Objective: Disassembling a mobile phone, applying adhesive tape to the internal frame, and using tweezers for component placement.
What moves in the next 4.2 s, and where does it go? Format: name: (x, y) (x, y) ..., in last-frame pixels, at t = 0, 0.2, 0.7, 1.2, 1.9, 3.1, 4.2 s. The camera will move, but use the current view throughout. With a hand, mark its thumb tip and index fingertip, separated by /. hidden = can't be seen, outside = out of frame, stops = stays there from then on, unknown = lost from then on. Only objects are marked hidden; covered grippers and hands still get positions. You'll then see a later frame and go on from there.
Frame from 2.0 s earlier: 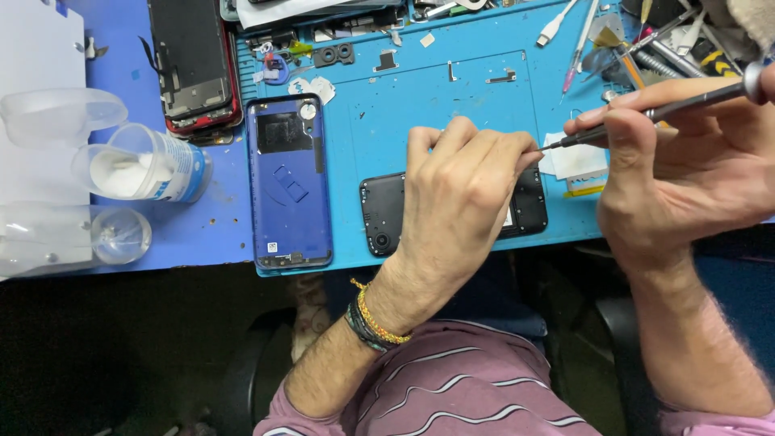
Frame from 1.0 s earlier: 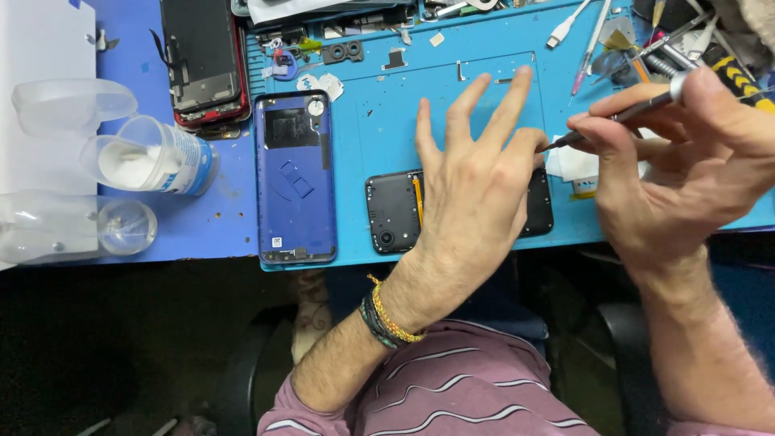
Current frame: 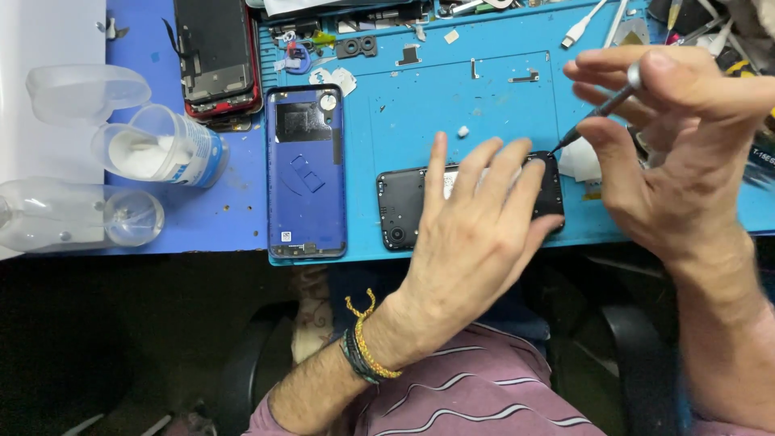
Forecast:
grey precision screwdriver: (599, 113) (606, 122) (601, 111) (617, 116) (594, 110) (585, 109) (590, 121)
left hand: (556, 216)/(536, 163) (557, 227)/(541, 170) (548, 232)/(536, 169) (548, 232)/(539, 165) (549, 231)/(539, 173) (550, 231)/(537, 174) (547, 225)/(537, 168)
right hand: (590, 117)/(667, 76) (552, 127)/(668, 86) (566, 116)/(655, 69) (582, 116)/(679, 67) (592, 104)/(655, 68) (556, 122)/(631, 66) (577, 120)/(641, 87)

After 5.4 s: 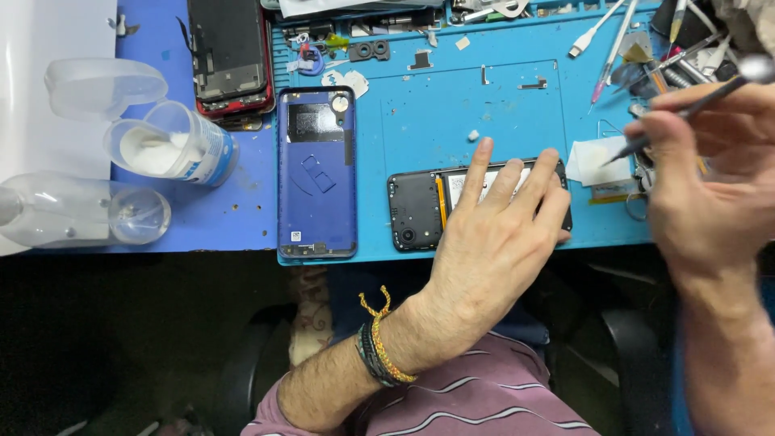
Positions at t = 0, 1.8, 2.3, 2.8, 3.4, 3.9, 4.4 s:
grey precision screwdriver: (681, 117) hidden hidden (715, 147) stops
black phone chassis: (478, 207) (463, 209) (461, 212) (480, 207) (483, 249) (475, 205) (475, 203)
left hand: (560, 237)/(550, 194) (518, 224)/(522, 209) (429, 251)/(399, 194) (432, 250)/(410, 191) (403, 256)/(411, 271) (409, 240)/(409, 242) (409, 242)/(411, 236)
right hand: (653, 100)/(689, 87) (702, 107)/(699, 142) unknown

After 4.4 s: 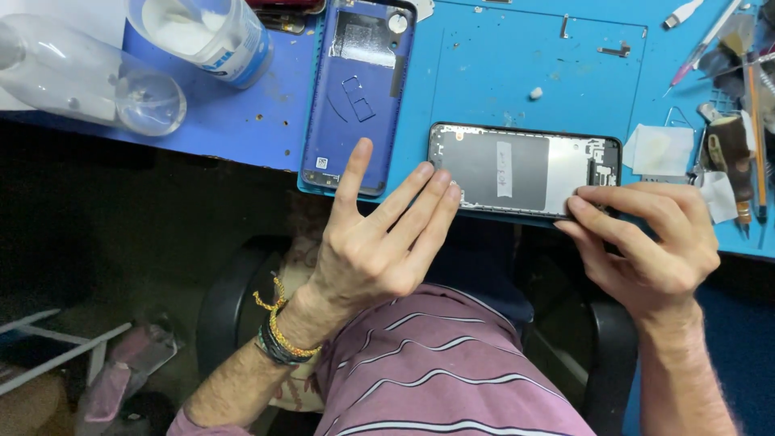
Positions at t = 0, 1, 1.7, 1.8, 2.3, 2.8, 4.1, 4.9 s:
roll of white masking tape: hidden hidden outside outside (666, 353) (586, 320) (529, 290) (557, 300)
left hand: (453, 199)/(456, 193) (523, 324)/(534, 325) (494, 339)/(496, 312) (498, 327)/(516, 325) (659, 398)/(705, 293) (579, 378)/(625, 273) (507, 301)/(499, 299) (437, 260)/(448, 258)
right hand: (561, 211)/(572, 207) outside outside outside (599, 418)/(617, 391) (541, 368)/(546, 352) (504, 302)/(516, 238) (534, 293)/(540, 288)

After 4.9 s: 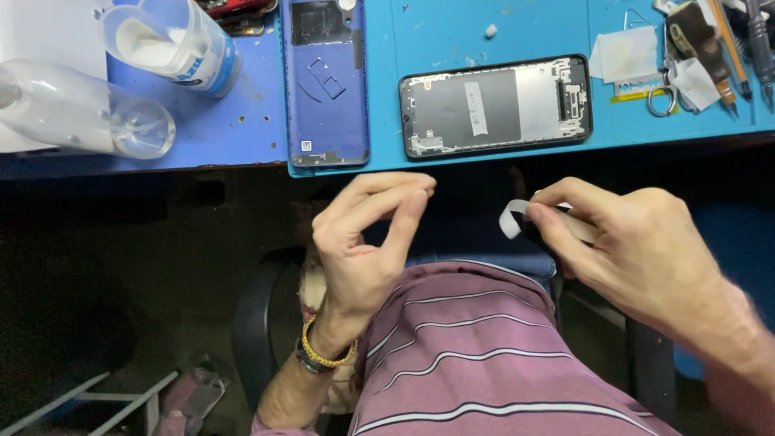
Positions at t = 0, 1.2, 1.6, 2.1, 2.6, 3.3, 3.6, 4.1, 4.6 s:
roll of white masking tape: (559, 222) (651, 245) outside hidden hidden hidden hidden hidden hidden
short strip of white tape: (510, 219) hidden (513, 240) (493, 232) (539, 225) (480, 206) (475, 174) (445, 162) (516, 113)
left hand: (425, 195)/(436, 192) (541, 220)/(548, 224) (521, 224)/(526, 221) (496, 233)/(498, 211) (539, 237)/(544, 205) (474, 216)/(469, 184) (392, 183)/(375, 145) (425, 156)/(417, 171) (462, 106)/(456, 79)
right hand: (535, 220)/(540, 216) (581, 259)/(583, 264) outside unknown

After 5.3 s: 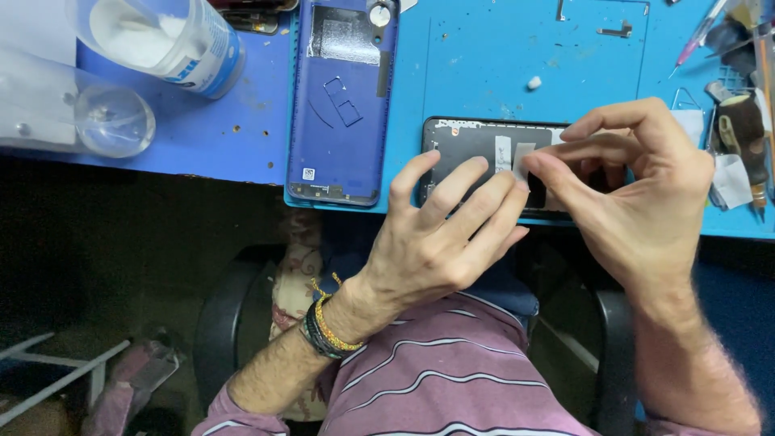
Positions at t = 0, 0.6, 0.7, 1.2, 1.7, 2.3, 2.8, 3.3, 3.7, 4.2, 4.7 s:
black phone chassis: (521, 167) (524, 167) (523, 169) (518, 172) (525, 180) (520, 210) (483, 214) (491, 211) (485, 214) stops
short strip of white tape: (523, 163) (525, 159) (524, 160) (528, 167) (550, 182) (539, 206) (497, 214) (499, 217) (483, 225) (469, 223) (457, 221)
orange striped pen: (767, 109) (767, 109) (767, 109) (767, 109) (767, 109) (767, 109) outside outside (719, 149) (612, 166) (585, 175)
left hand: (527, 218)/(520, 188) (530, 222)/(521, 196) (528, 221)/(521, 195) (531, 225)/(529, 192) (541, 292)/(553, 260) (539, 292)/(542, 260) (496, 315)/(482, 266) (457, 264)/(455, 262) (447, 239)/(458, 237) (440, 235)/(454, 222) (423, 240)/(442, 222)
right hand: (525, 154)/(576, 135) (535, 123)/(590, 100) (577, 133)/(622, 102) (587, 160)/(579, 113) (539, 235)/(574, 136) (714, 154)/(771, 121) (729, 97)/(753, 98) outside (703, 147)/(744, 103) (502, 195)/(536, 174) (480, 198)/(508, 188)

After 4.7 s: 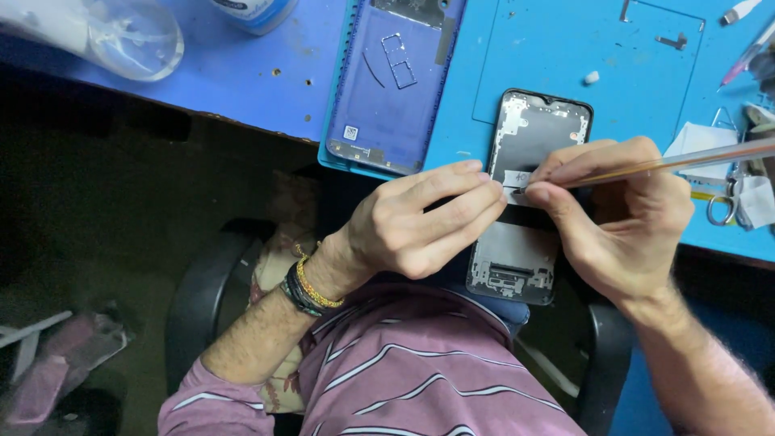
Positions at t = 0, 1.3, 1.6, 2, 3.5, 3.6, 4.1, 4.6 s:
short strip of white tape: (518, 197) (518, 195) (519, 195) (525, 196) (535, 196) stops
orange striped pen: (654, 167) (651, 172) (653, 169) (659, 170) (671, 183) (671, 185) (673, 182) (676, 181)
right hand: (530, 183)/(565, 175) (536, 183)/(572, 178) (537, 182)/(574, 178) (544, 184)/(581, 179) (563, 188)/(602, 187) (561, 191)/(601, 188) (564, 185)/(603, 186) (567, 186)/(602, 187)

